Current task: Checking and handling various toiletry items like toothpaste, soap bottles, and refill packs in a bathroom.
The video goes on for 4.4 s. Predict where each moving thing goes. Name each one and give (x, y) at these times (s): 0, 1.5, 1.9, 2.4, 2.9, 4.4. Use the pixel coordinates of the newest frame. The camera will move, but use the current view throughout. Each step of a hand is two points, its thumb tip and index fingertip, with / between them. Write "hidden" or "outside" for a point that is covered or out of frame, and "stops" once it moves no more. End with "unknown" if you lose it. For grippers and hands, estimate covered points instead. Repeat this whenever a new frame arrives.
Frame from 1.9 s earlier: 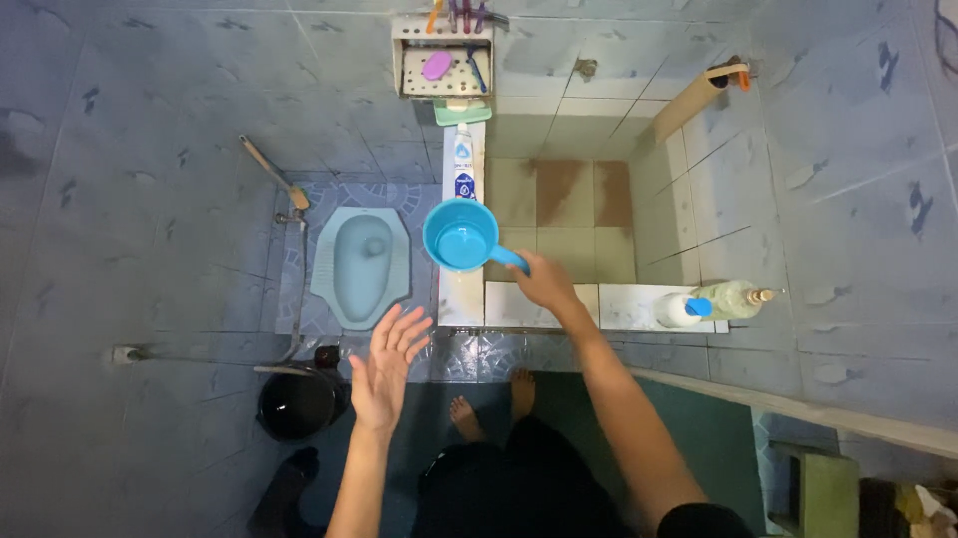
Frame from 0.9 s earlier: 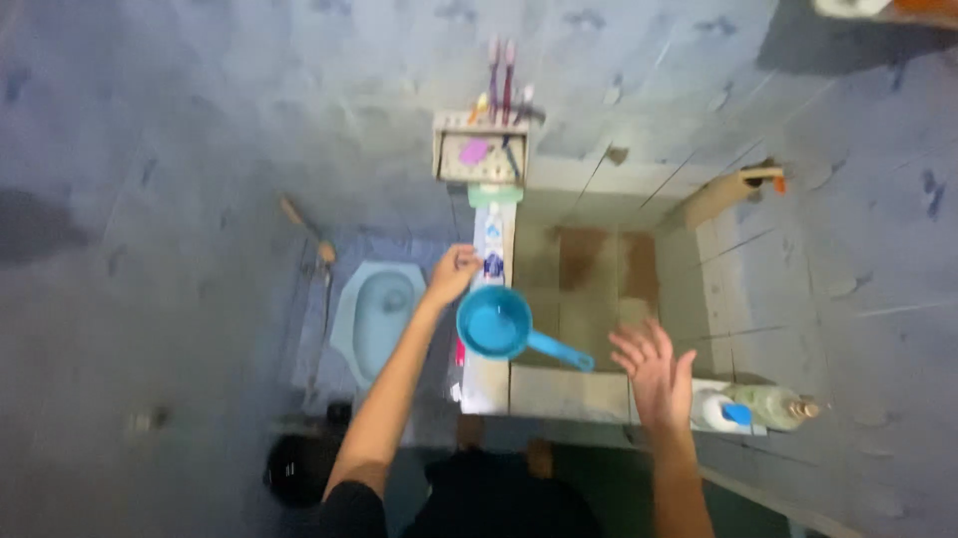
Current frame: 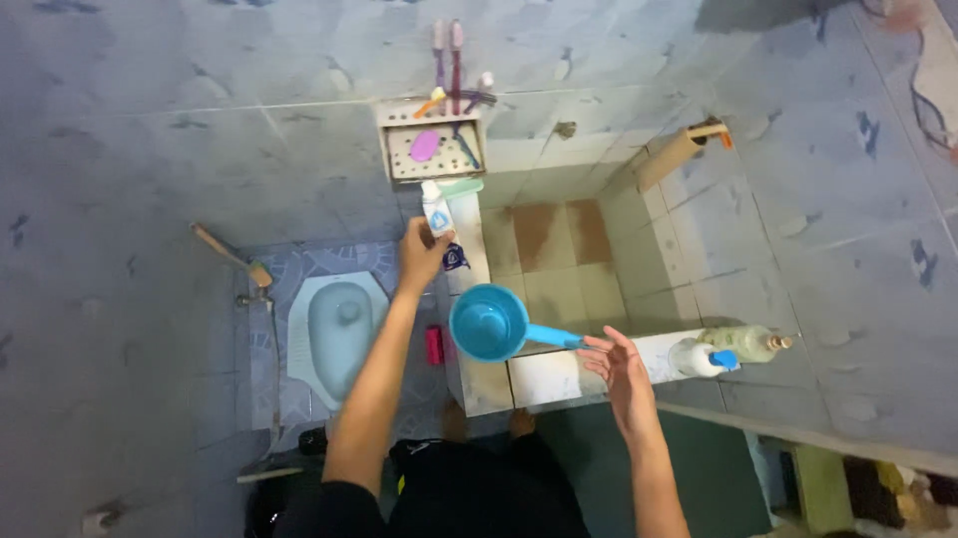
white and blue toothpaste tube: (443, 226) (440, 433) (473, 419) (467, 394) (387, 336) (477, 362)
left hand: (451, 232)/(436, 225) (408, 419)/(420, 397) (443, 400)/(449, 376) (437, 378)/(442, 357) (373, 315)/(376, 304) (455, 301)/(457, 285)
right hand: (638, 353)/(604, 328) (506, 425)/(502, 422) (533, 417)/(528, 412) (526, 398)/(523, 394) (483, 425)/(494, 388) (615, 466)/(618, 442)

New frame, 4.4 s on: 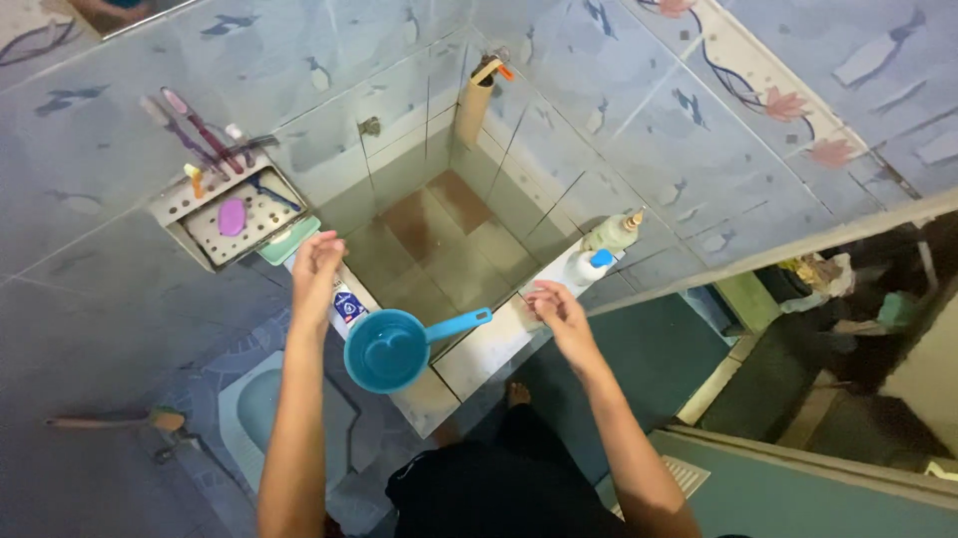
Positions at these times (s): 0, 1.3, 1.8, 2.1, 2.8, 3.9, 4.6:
white soap bottle: (587, 267) (631, 246) (618, 251) (615, 263) (600, 322) (615, 309) (609, 307)
blue pump dispenser top: (602, 259) (663, 225) (638, 226) (630, 236) (590, 289) (606, 277) (590, 295)
left hand: (337, 247)/(333, 236) (532, 301)/(533, 284) (543, 305)/(542, 288) (557, 305)/(553, 284) (594, 306)/(591, 270) (606, 299)/(587, 250) (602, 311)/(579, 272)
right hand: (539, 302)/(534, 285) (623, 264)/(640, 232) (610, 265)/(637, 228) (605, 278)/(628, 244) (601, 337)/(584, 292) (600, 328)/(608, 278) (597, 337)/(610, 281)

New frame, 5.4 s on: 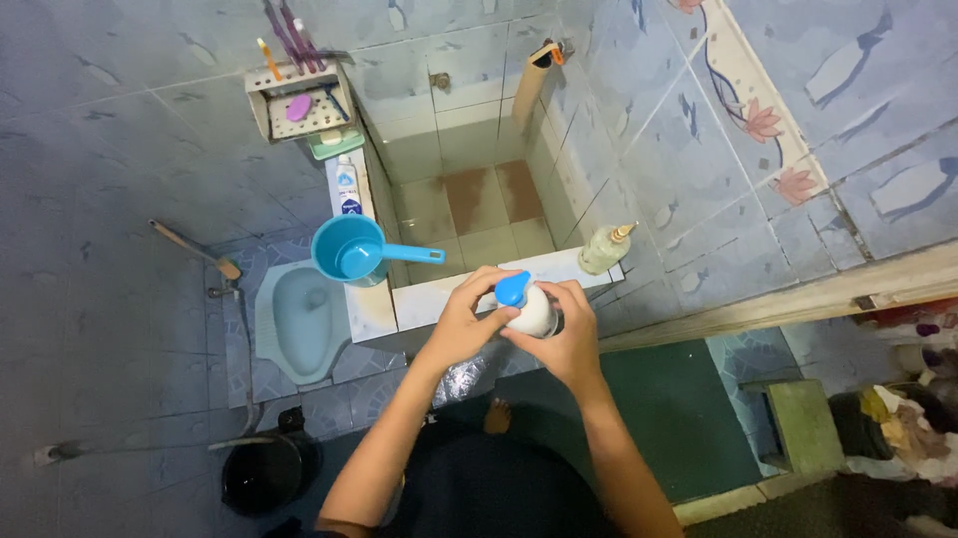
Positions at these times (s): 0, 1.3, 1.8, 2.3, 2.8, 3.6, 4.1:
white soap bottle: (531, 311) (529, 295) (539, 285) (541, 283) (545, 285) stops
blue pump dispenser top: (512, 288) (503, 273) (462, 269) (481, 265) (485, 273) (491, 280) (484, 269)
left hand: (516, 314)/(520, 281) (517, 296)/(517, 254) (485, 287)/(474, 258) (507, 288)/(487, 263) (514, 297)/(492, 268) (521, 303)/(499, 272) (512, 291)/(493, 265)
right hand: (507, 332)/(536, 283) (506, 314)/(542, 272) (518, 304)/(556, 262) (521, 302)/(558, 260) (526, 304)/(562, 260) (528, 311)/(563, 261) (524, 312)/(560, 266)

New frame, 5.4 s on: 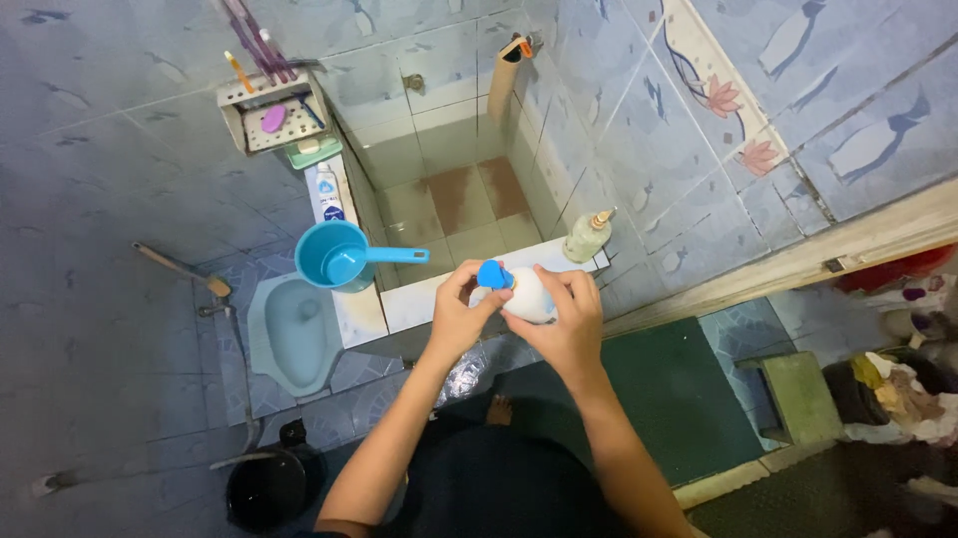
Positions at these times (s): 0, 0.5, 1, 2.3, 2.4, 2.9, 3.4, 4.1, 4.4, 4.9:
white soap bottle: (527, 297) (526, 298) (526, 306) (538, 330) (541, 317) (538, 368) (548, 321) (628, 267) (659, 240) (631, 235)
blue pump dispenser top: (494, 275) (490, 276) (510, 269) (529, 284) (522, 285) (526, 318) (535, 285) (642, 241) (684, 235) (634, 227)
translucent yellowish soap bottle: (587, 238) (587, 238) (587, 238) (587, 238) (587, 238) (587, 238) (587, 238) (587, 238) (663, 171) (568, 143)
gold pump top with tube: (602, 218) (602, 218) (602, 218) (602, 218) (602, 218) (602, 218) (602, 218) (602, 218) (681, 150) (530, 103)
left hand: (509, 296)/(500, 277) (516, 291)/(507, 268) (515, 286)/(517, 269) (529, 308)/(534, 289) (535, 312)/(533, 287) (528, 333)/(541, 317) (545, 302)/(548, 272) (591, 238)/(594, 212) (640, 225)/(627, 181) (531, 187)/(506, 168)
right hand: (509, 313)/(536, 268) (511, 315)/(536, 271) (507, 323)/(535, 276) (523, 342)/(546, 294) (519, 336)/(546, 288) (553, 371)/(525, 328) (537, 337)/(554, 290) (621, 276)/(641, 249) (652, 247)/(683, 238) (614, 239)/(642, 226)

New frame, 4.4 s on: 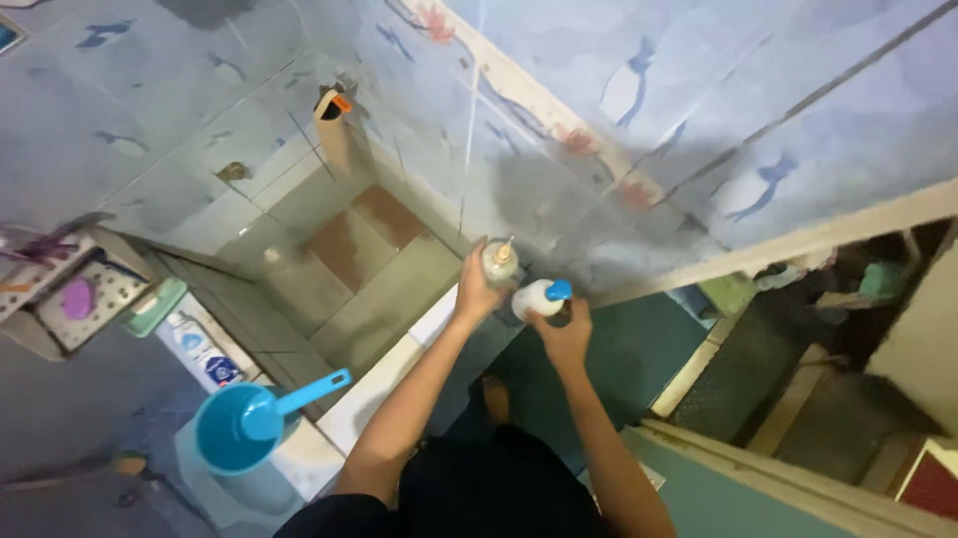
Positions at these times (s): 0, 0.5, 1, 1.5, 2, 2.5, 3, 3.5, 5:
white soap bottle: (534, 302) (509, 298) (497, 296) (420, 342) stops
blue pump dispenser top: (558, 290) (508, 287) (497, 289) (410, 341) stops
translucent yellowish soap bottle: (498, 266) (357, 297) outside outside outside outside outside outside outside
gold pump top with tube: (504, 251) (270, 289) outside outside outside outside outside hidden hidden
left hand: (514, 285)/(488, 242) (366, 303)/(338, 278) (166, 501)/(154, 419) outside/(54, 520) outside outside outside outside outside
right hand: (529, 311)/(558, 293) (492, 306)/(517, 284) (484, 311)/(524, 295) (237, 505)/(221, 437) outside/(116, 524) outside outside outside outside

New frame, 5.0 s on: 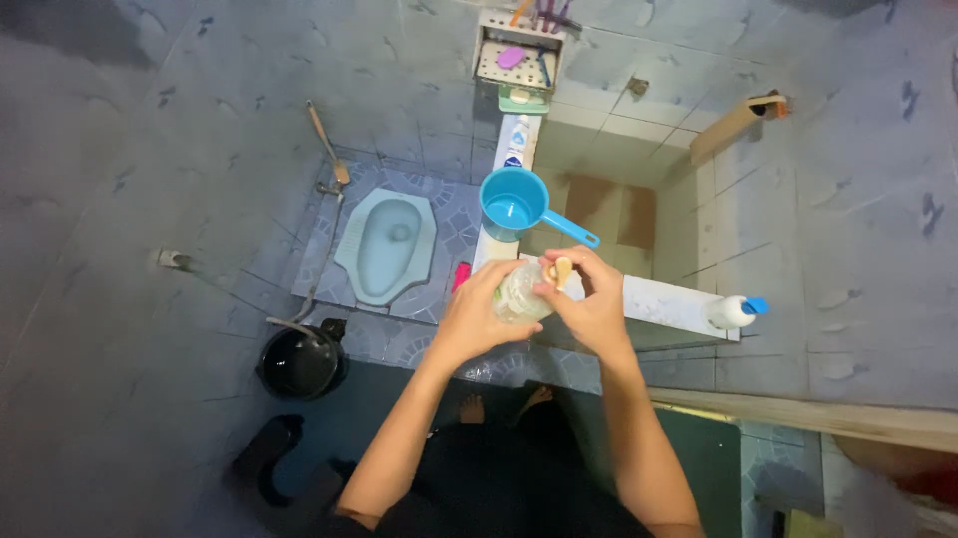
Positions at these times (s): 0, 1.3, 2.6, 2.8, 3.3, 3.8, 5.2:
translucent yellowish soap bottle: (522, 293) (526, 305) (575, 283) (565, 265) (573, 244) (566, 237) (545, 230)
gold pump top with tube: (558, 272) (635, 290) (687, 290) (675, 286) (674, 278) (674, 265) (688, 249)
left hand: (536, 330)/(526, 263) (521, 327)/(529, 281) (574, 307)/(568, 262) (567, 287)/(553, 246) (580, 264)/(561, 229) (573, 259)/(547, 222) (459, 222)/(431, 191)
right hand: (535, 289)/(547, 256) (613, 296)/(636, 273) (696, 288)/(697, 278) (677, 281)/(682, 276) (668, 277)/(678, 272) (667, 261)/(680, 261) (591, 207)/(597, 160)

